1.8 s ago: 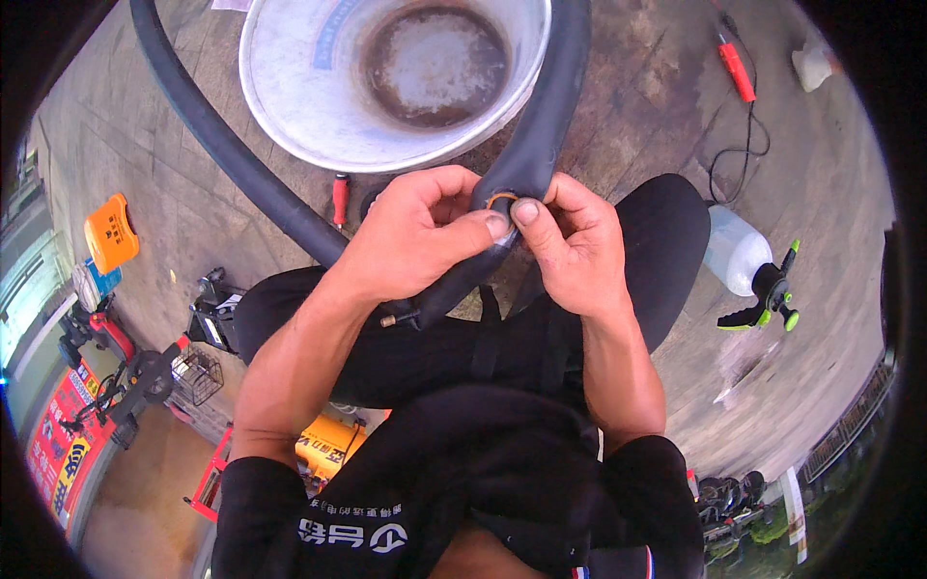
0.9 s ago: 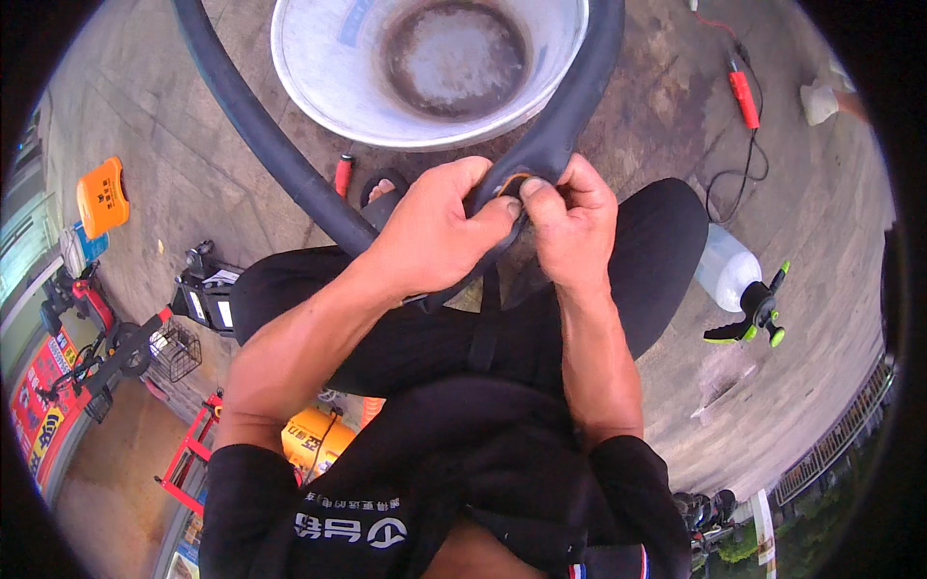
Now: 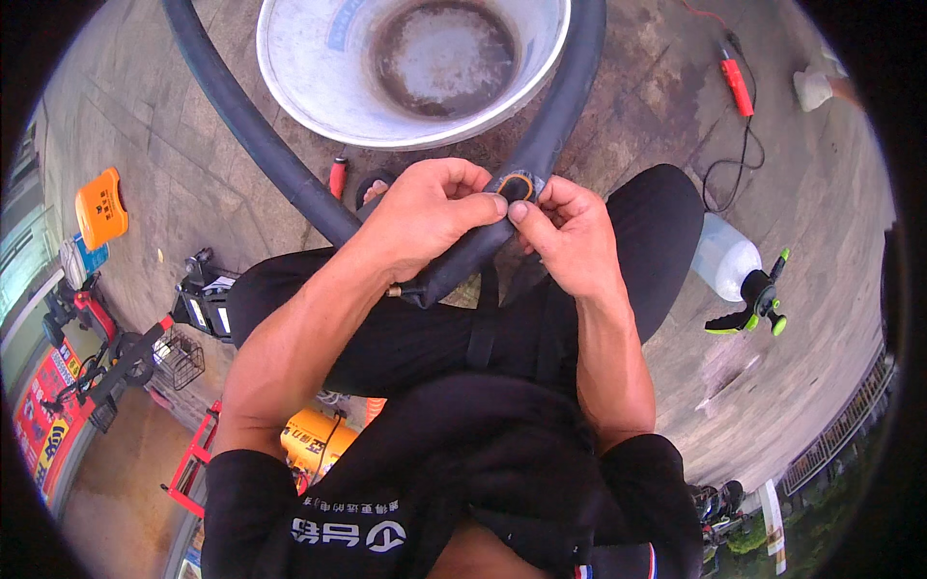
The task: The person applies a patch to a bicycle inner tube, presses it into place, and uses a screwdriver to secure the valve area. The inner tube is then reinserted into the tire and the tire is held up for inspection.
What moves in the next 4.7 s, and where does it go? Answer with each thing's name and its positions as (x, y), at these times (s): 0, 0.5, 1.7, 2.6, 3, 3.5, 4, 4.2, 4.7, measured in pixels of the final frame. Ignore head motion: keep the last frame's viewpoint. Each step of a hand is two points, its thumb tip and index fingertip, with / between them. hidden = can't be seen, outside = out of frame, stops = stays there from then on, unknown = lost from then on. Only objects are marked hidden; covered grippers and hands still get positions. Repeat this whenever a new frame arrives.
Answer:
black bicycle inner tube: (542, 148) (548, 154) (540, 146) (546, 139) (535, 153) (538, 157) (534, 161) (531, 158) (521, 166)
left hand: (502, 202)/(495, 202) (509, 216)/(498, 215) (505, 197)/(497, 201) (512, 196)/(512, 202) (514, 199)/(512, 208) (524, 204)/(517, 228) (487, 230)/(471, 210) (529, 378)/(515, 358) (476, 199)/(451, 188)
right hand: (511, 202)/(516, 209) (520, 214)/(515, 201) (515, 197)/(515, 212) (522, 186)/(514, 199) (517, 187)/(505, 192) (564, 182)/(569, 200) (502, 190)/(499, 193) (491, 182)/(493, 183) (487, 186)/(478, 187)

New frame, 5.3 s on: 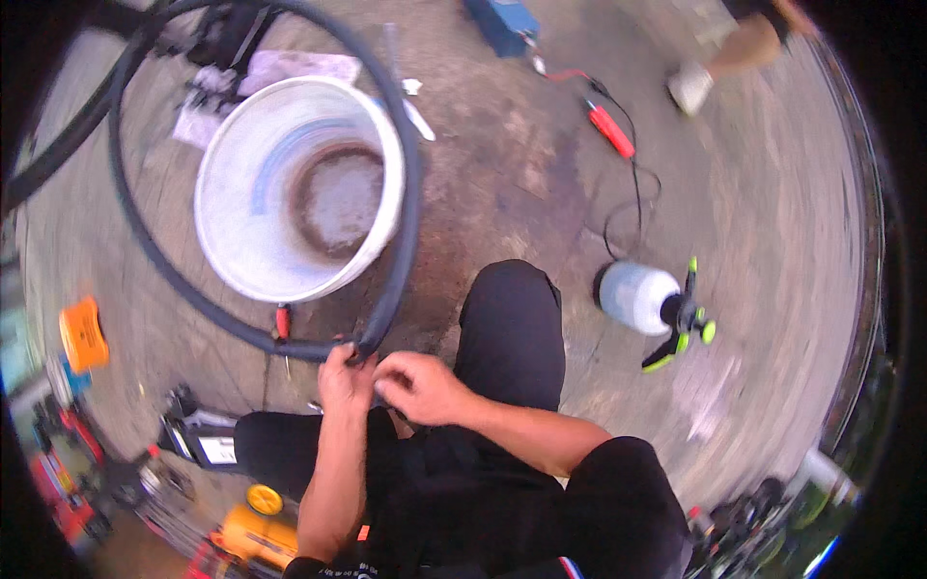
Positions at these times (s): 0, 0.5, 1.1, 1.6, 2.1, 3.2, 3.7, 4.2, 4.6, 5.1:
black bicycle inner tube: (380, 321) (407, 358) (363, 411) (245, 383) (220, 293) (353, 354) (349, 284) (331, 280) (288, 272) (288, 272)
left hand: (351, 345)/(344, 336) (372, 387)/(356, 366) (390, 435)/(364, 421) (282, 395)/(284, 383) (272, 345)/(283, 340) (426, 356)/(423, 358) (390, 285)/(392, 289) (377, 280)/(377, 278) (553, 550)/(555, 537) outside
right hand: (383, 384)/(380, 378) (502, 158)/(503, 160) (475, 196)/(474, 195) (551, 430)/(549, 432) (468, 498)/(466, 502) (394, 374)/(373, 353) (440, 347)/(438, 325) (498, 308)/(498, 295) (456, 530)/(457, 516) outside

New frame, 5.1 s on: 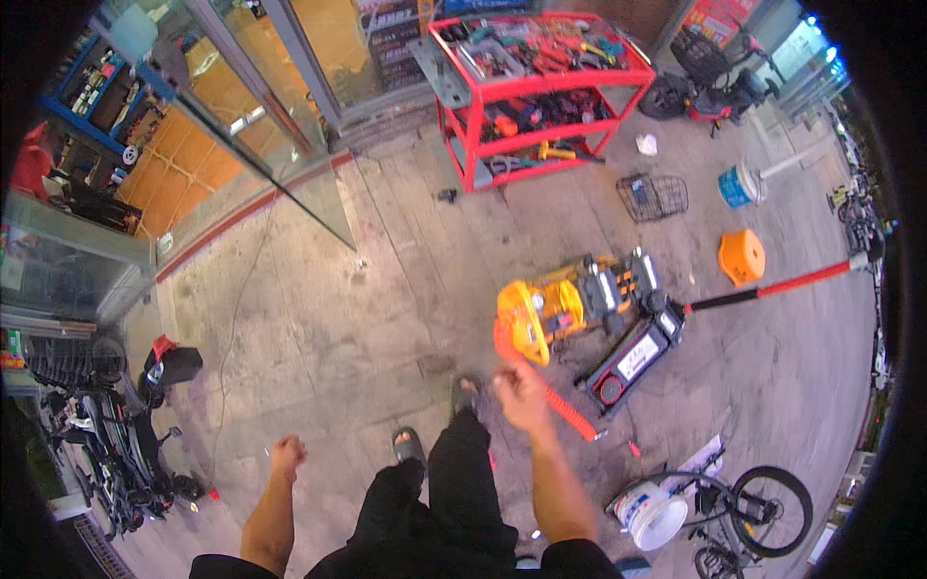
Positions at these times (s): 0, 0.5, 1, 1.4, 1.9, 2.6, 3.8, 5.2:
black bicycle inner tube: (645, 480) (645, 480) (645, 480) (645, 480) (645, 480) (645, 480) (697, 456) (629, 526)
left hand: (298, 441)/(301, 439) (333, 396)/(337, 399) (324, 333)/(326, 339) (330, 285)/(334, 291) (368, 269)/(369, 274) (515, 375)/(508, 377) (657, 432)/(659, 429) (629, 515)/(630, 514)
right hand: (497, 380)/(498, 370) (489, 90)/(493, 89) (482, 94)/(494, 87) (443, 165)/(445, 162) (430, 399)/(429, 406) (431, 517)/(426, 512) (575, 553)/(577, 552) (622, 544)/(625, 544)

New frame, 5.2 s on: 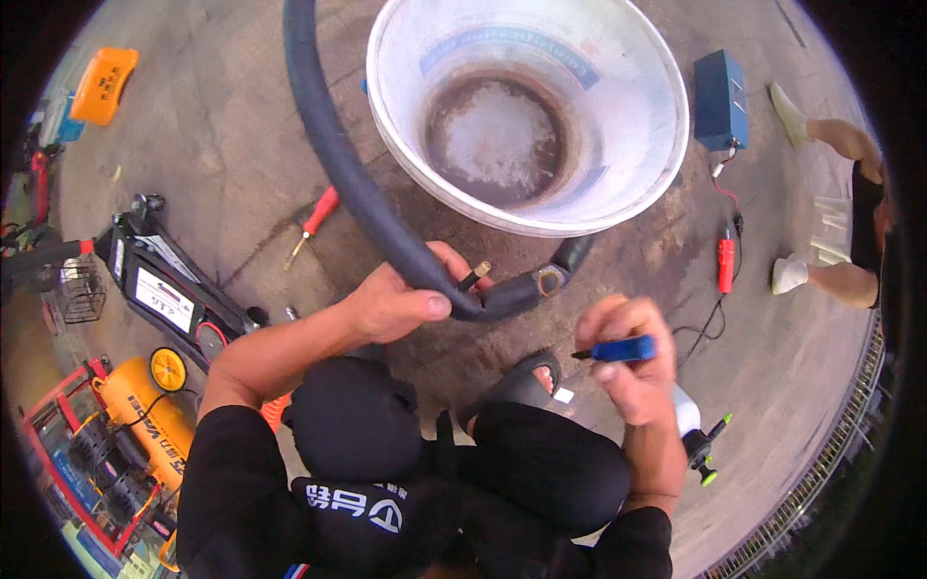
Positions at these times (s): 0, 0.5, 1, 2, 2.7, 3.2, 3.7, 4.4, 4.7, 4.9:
black bicycle inner tube: (510, 297) (539, 402) (543, 413) hidden (522, 384) (533, 375) (533, 383) (535, 393) (600, 398) (642, 396)
blue-handled valve screwdriver: (616, 350) (658, 227) (635, 272) (594, 311) (591, 294) (625, 311) (600, 315) (622, 315) (572, 309) (571, 338)
left hand: (446, 309)/(459, 275) (445, 319)/(433, 270) (450, 310)/(442, 282) unknown
right hand: (590, 361)/(607, 325) (619, 188)/(644, 83) (594, 233)/(627, 128) (616, 224)/(607, 222) (618, 235)/(601, 209) (614, 237)/(637, 167) (609, 274)/(603, 240) (628, 302)/(623, 296) (560, 304)/(575, 296) (595, 271)/(564, 266)

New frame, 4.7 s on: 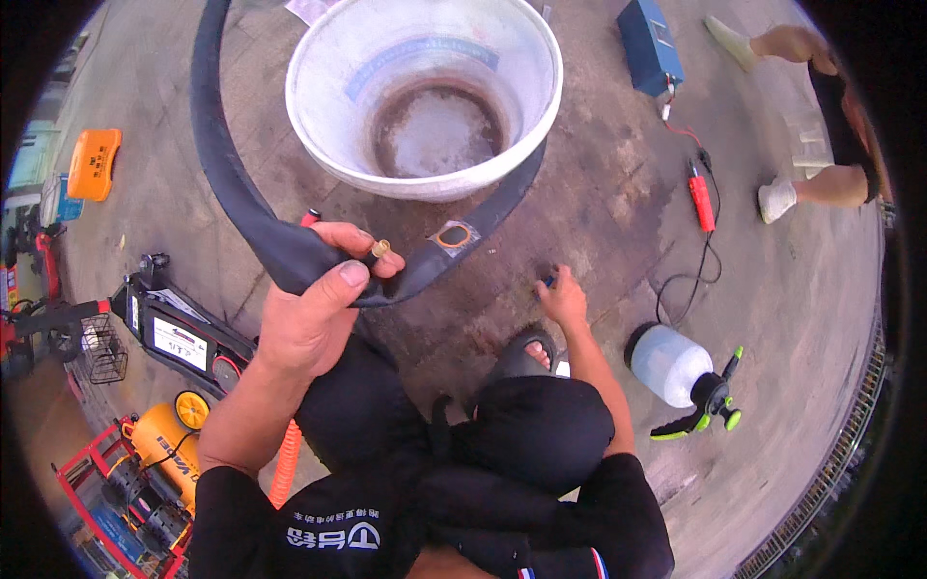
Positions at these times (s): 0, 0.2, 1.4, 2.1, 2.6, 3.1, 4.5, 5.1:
black bicycle inner tube: (424, 265) (456, 253) (562, 240) (560, 262) (564, 250) (573, 236) (558, 260) (544, 252)
blue-handled valve screwdriver: (550, 281) (538, 300) hidden hidden hidden hidden hidden hidden
left hand: (359, 273)/(366, 242) (379, 267)/(386, 227) (532, 286)/(539, 286) (544, 295)/(552, 306) (549, 280)/(555, 293) (552, 283)/(562, 284) (515, 310)/(511, 318) (513, 327)/(508, 329)
right hand: (537, 279)/(552, 269) (542, 229)/(517, 235) (551, 291)/(530, 292) (545, 306)/(523, 300) (552, 292)/(522, 277) (567, 279)/(533, 259) (520, 286)/(498, 275) (521, 284)/(503, 291)

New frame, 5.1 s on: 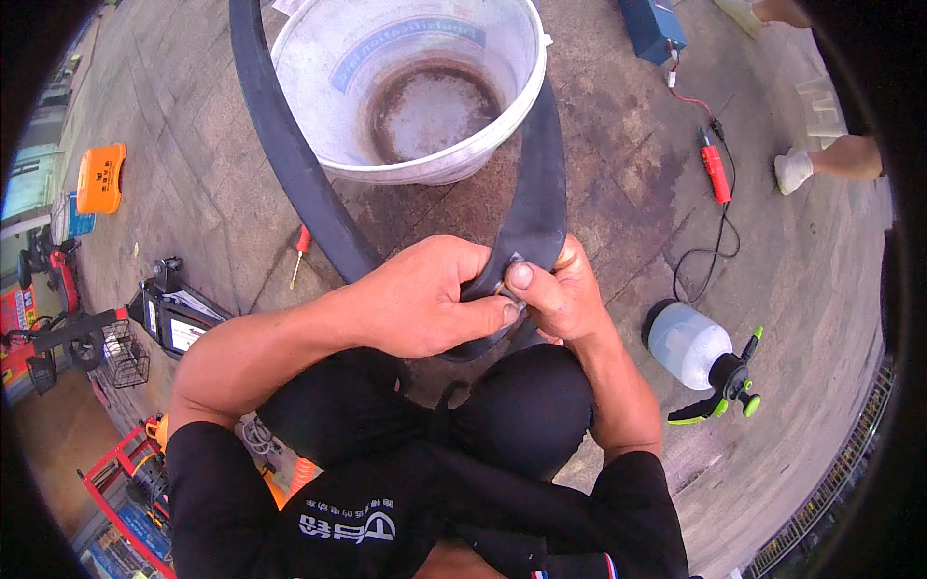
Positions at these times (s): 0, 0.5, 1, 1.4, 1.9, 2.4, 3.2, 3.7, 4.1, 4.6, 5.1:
black bicycle inner tube: (533, 232) (565, 229) (541, 221) (539, 222) (541, 226) (536, 205) (538, 235) (524, 235) (527, 234) (534, 223) (542, 223)
left hand: (503, 313)/(499, 315) (506, 285)/(491, 293) (506, 281)/(500, 281) (510, 275)/(514, 282) (508, 265)/(519, 274) (523, 246)/(529, 255) (493, 295)/(503, 293) (499, 269)/(503, 273) (505, 274)/(516, 287) (507, 253)/(498, 275) (504, 277)/(505, 273)
right hand: (510, 266)/(492, 274) (521, 252)/(508, 259) (522, 259)/(510, 257) (511, 282)/(499, 266) (500, 296)/(487, 278) (528, 263)/(502, 255) (508, 263)/(492, 231) (512, 275)/(487, 244) (510, 276)/(485, 260) (528, 255)/(497, 242) (530, 257)/(506, 255)

